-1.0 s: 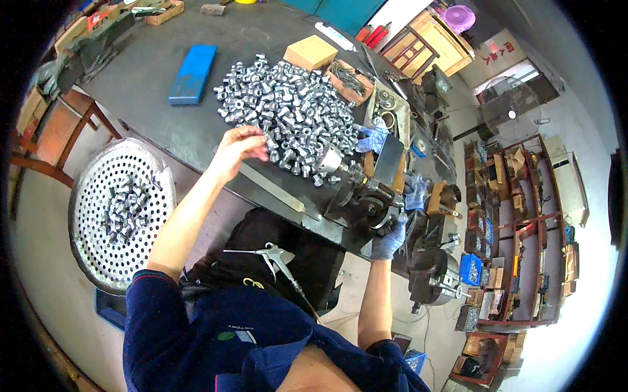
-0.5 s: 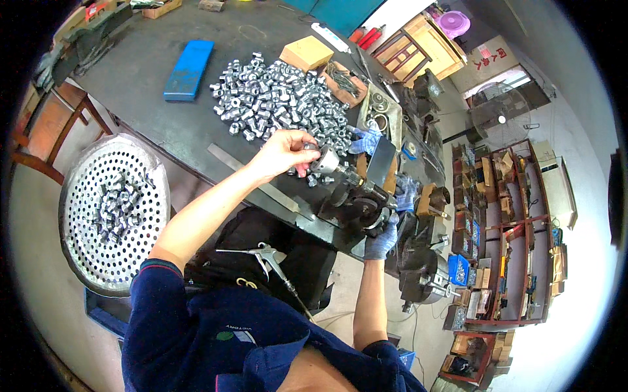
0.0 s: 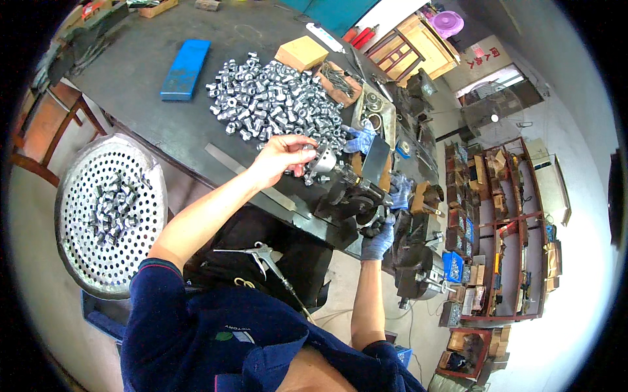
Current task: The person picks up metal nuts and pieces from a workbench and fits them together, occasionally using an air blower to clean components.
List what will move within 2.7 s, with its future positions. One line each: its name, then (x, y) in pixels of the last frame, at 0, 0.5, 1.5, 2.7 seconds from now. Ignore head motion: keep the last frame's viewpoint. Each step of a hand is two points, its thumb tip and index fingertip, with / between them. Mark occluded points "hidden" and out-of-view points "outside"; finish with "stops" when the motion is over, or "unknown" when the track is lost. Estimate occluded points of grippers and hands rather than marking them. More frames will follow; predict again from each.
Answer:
black crank handle of hand tapping machine: (373, 227) (374, 231) (407, 200) (400, 222)
right hand: (392, 216)/(384, 214) (394, 219)/(385, 222) (429, 188)/(416, 188) (425, 213)/(411, 213)

